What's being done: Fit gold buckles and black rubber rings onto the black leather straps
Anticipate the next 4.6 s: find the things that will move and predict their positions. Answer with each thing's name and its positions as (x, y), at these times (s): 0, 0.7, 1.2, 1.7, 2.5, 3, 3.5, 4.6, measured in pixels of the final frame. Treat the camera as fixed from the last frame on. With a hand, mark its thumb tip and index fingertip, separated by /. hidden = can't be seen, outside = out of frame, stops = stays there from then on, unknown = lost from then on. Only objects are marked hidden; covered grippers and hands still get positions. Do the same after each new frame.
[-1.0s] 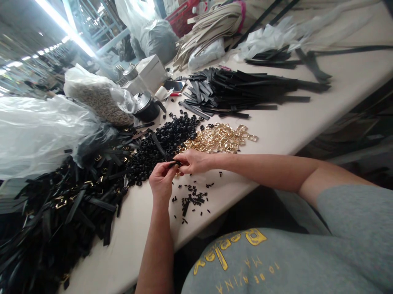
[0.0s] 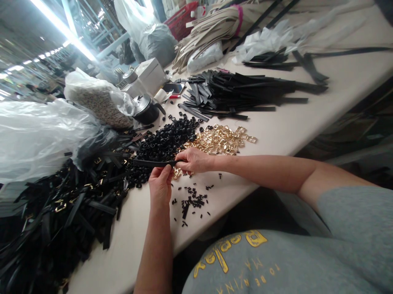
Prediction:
black leather strap with gold buckle: (160, 164) (141, 166) (11, 204) hidden hidden hidden hidden hidden
black leather strap: hidden hidden hidden hidden (213, 114) (177, 151) (178, 160) (185, 154)
left hand: (169, 165)/(165, 168) (144, 165)/(147, 167) outside/(9, 214) (148, 161)/(141, 157) (165, 161)/(161, 156) (164, 159)/(162, 154) (169, 160)/(165, 154) (170, 163)/(171, 162)
right hand: (176, 166)/(177, 170) (177, 156)/(173, 155) (177, 155)/(174, 155) (181, 136)/(183, 137) (216, 113)/(215, 114) (182, 147)/(179, 148) (181, 160)/(177, 158) (181, 157)/(182, 157)

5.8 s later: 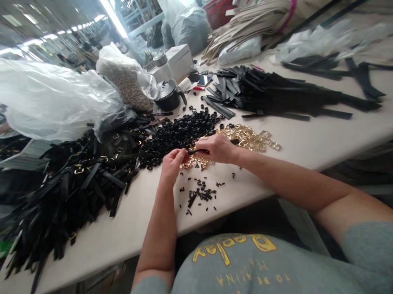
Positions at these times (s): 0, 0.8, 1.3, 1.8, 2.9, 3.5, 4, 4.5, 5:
black rubber ring: hidden (172, 162) (181, 154) (186, 151) (193, 157) (190, 152) (191, 153) hidden hidden
left hand: (185, 149)/(186, 154) (173, 166)/(172, 165) (183, 155)/(176, 154) (185, 150)/(181, 152) (194, 158)/(189, 157) (192, 153)/(189, 155) (192, 156)/(188, 158) (186, 162)/(182, 163) (186, 164)/(188, 164)
right hand: (197, 152)/(200, 153) (197, 147)/(202, 150) (196, 150)/(198, 151) (195, 149)/(196, 149) (195, 158)/(199, 157) (192, 156)/(188, 149) (195, 155)/(197, 154) (199, 147)/(201, 148) (196, 149)/(199, 150)

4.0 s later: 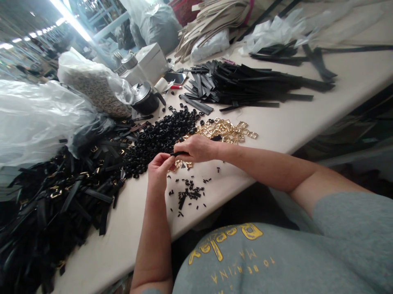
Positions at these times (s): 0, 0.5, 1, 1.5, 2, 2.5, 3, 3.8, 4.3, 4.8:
black leather strap: (193, 148) (195, 142) (195, 144) (194, 144) (192, 147) (191, 148) (188, 149) (192, 162) (193, 152) (192, 151)
gold metal buckle: hidden (170, 166) (173, 166) (164, 155) (165, 156) (168, 156) (167, 157) (176, 169) (174, 156) (168, 157)
left hand: (174, 157)/(171, 159) (171, 164)/(167, 165) (171, 166)/(174, 165) (164, 155)/(160, 150) (163, 153)/(159, 154) (164, 153)/(161, 156) (165, 156)/(162, 155) (177, 175)/(174, 168) (174, 156)/(169, 154) (167, 155)/(162, 154)
right hand: (178, 156)/(180, 155) (180, 147)/(183, 148) (178, 149)/(182, 150) (180, 149)/(184, 151) (179, 153)/(181, 154) (180, 155)/(181, 158) (180, 157)/(183, 161) (181, 173)/(187, 175) (178, 157)/(181, 160) (180, 158)/(183, 161)

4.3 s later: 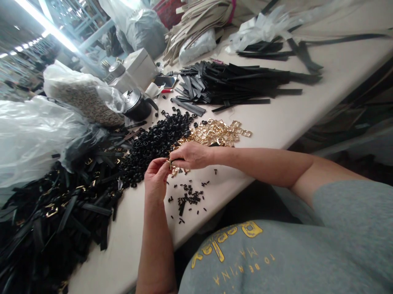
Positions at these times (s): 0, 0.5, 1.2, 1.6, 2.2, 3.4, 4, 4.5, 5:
black leather strap: (189, 156) (187, 156) (185, 161) (184, 160) (182, 159) (175, 160) (172, 159) (172, 156) (175, 161)
gold metal buckle: (170, 163) (163, 165) (168, 166) (167, 161) (164, 163) (161, 163) (170, 159) (171, 157) (171, 160)
left hand: (169, 163)/(165, 160) (161, 163)/(157, 161) (166, 162)/(166, 159) (170, 163)/(164, 158) (169, 163)/(164, 163) (161, 162)/(157, 163) (167, 160)/(164, 159) (163, 160)/(161, 159) (170, 164)/(170, 157)

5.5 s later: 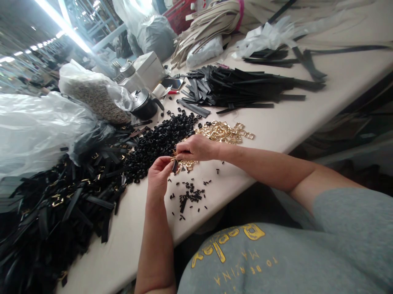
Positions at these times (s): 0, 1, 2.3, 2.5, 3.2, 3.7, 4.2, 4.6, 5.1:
black leather strap: (177, 161) (169, 144) (163, 137) (164, 142) (161, 148) (161, 143) (161, 145) stops
gold metal buckle: (173, 159) (172, 155) (177, 143) (177, 147) (175, 154) stops
black rubber ring: hidden hidden hidden hidden hidden (155, 166) (166, 164) (164, 160) (167, 157)
left hand: (175, 162)/(173, 160) (173, 158)/(172, 157) (160, 173)/(159, 171) (159, 172)/(158, 171) (163, 171)/(162, 170) (157, 170)/(156, 169) (168, 166)/(168, 164) (164, 158)/(162, 161) (166, 156)/(165, 158)
right hand: (177, 157)/(182, 157) (171, 157)/(168, 158) (171, 147)/(179, 149) (172, 151)/(178, 153) (173, 156)/(176, 158) stops

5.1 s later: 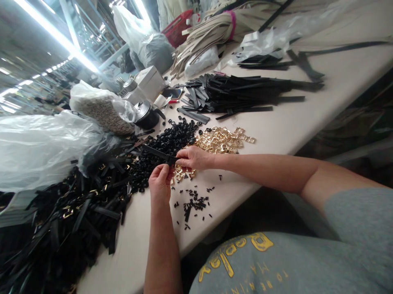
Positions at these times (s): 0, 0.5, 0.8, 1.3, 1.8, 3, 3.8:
black leather strap: (164, 155) (164, 158) (163, 158) (166, 160) (166, 159) (160, 165) (163, 165)

